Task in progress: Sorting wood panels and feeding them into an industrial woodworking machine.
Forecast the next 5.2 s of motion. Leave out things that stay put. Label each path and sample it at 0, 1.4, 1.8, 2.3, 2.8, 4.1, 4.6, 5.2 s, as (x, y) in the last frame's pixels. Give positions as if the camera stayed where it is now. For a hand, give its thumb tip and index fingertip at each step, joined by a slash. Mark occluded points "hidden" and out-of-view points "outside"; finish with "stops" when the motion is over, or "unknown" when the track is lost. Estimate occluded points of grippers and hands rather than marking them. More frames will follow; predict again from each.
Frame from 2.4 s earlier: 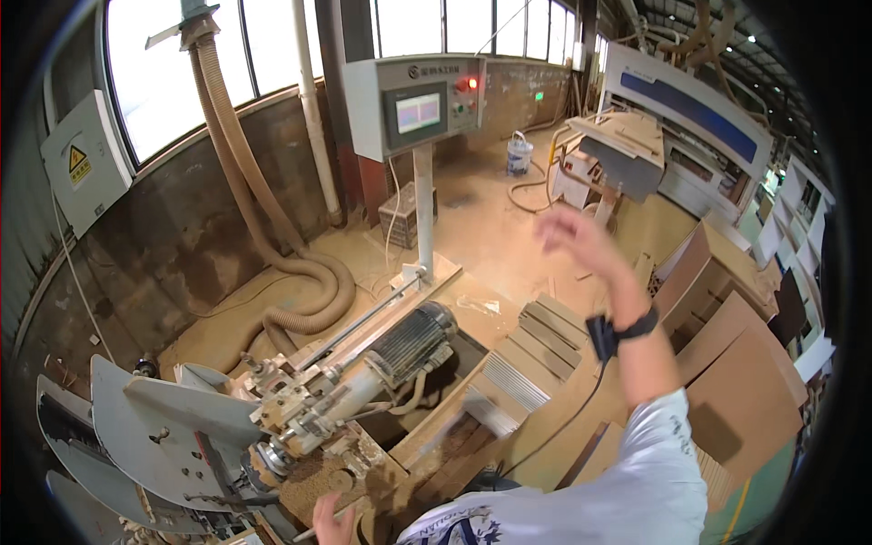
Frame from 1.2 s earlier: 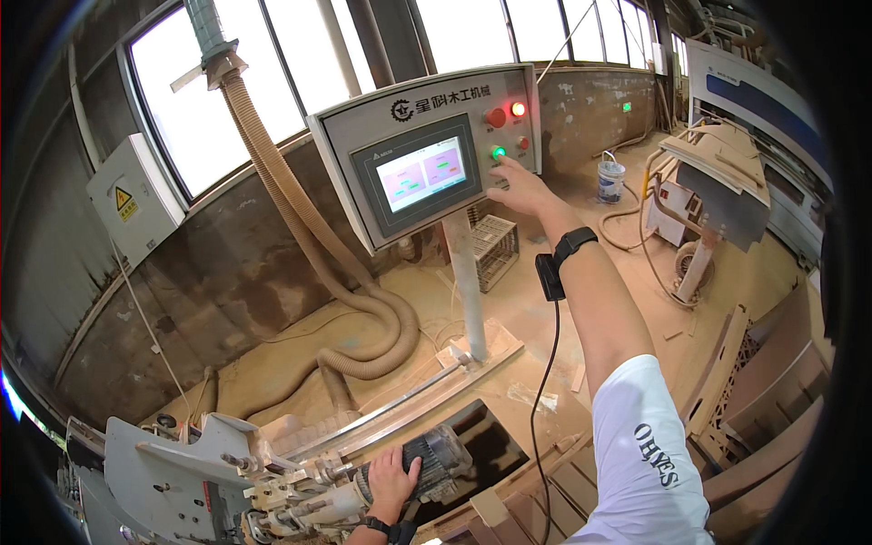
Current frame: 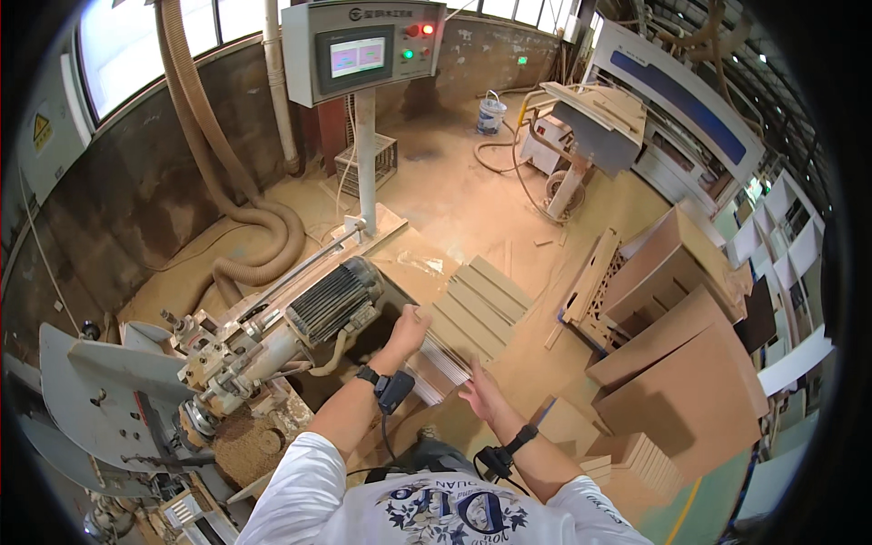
stack of small wood panels: (441, 357) (420, 365) (408, 366) (402, 364) (108, 396) (61, 408) (79, 402) (81, 412)
left hand: (430, 315)/(415, 309) (378, 343)/(396, 347) (382, 355)/(400, 356) (380, 348)/(398, 340) (133, 349)/(142, 323) (76, 398)/(88, 390) (79, 403)/(93, 402) (68, 406)/(79, 411)
right hand: (476, 359)/(468, 366) (454, 370)/(454, 369) (423, 379)/(413, 344) (420, 356)/(393, 313) (128, 368)/(62, 331) (51, 396)/(45, 380) (82, 398)/(72, 379) (203, 388)/(191, 367)

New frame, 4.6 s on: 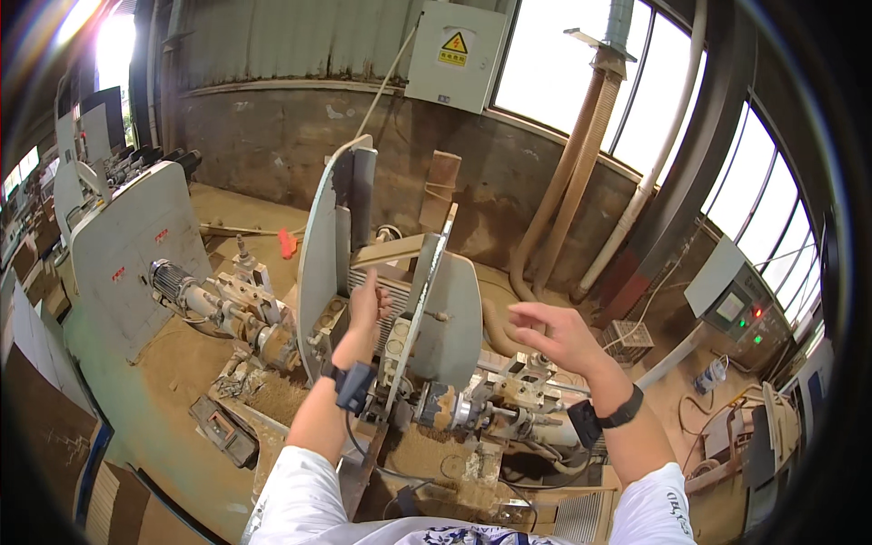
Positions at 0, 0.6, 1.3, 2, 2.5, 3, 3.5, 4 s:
stack of small wood panels: (383, 277) (373, 281) hidden hidden hidden hidden hidden (373, 312)
stack of small wood panels: (579, 516) (579, 516) (579, 516) (586, 508) (567, 511) (578, 511) (590, 511) (624, 432)
left hand: (372, 273)/(380, 288) (359, 258)/(362, 275) (553, 440)/(548, 451) (646, 485)/(627, 491) (618, 481)/(595, 484) (582, 476)/(579, 486) (585, 516)/(583, 509) (621, 444)/(607, 427)
right hand: (517, 335)/(511, 308) (585, 428)/(584, 408) outside (630, 529)/(611, 530) (617, 526)/(606, 523) (626, 521)/(644, 509) (610, 520)/(622, 492) (643, 458)/(658, 410)

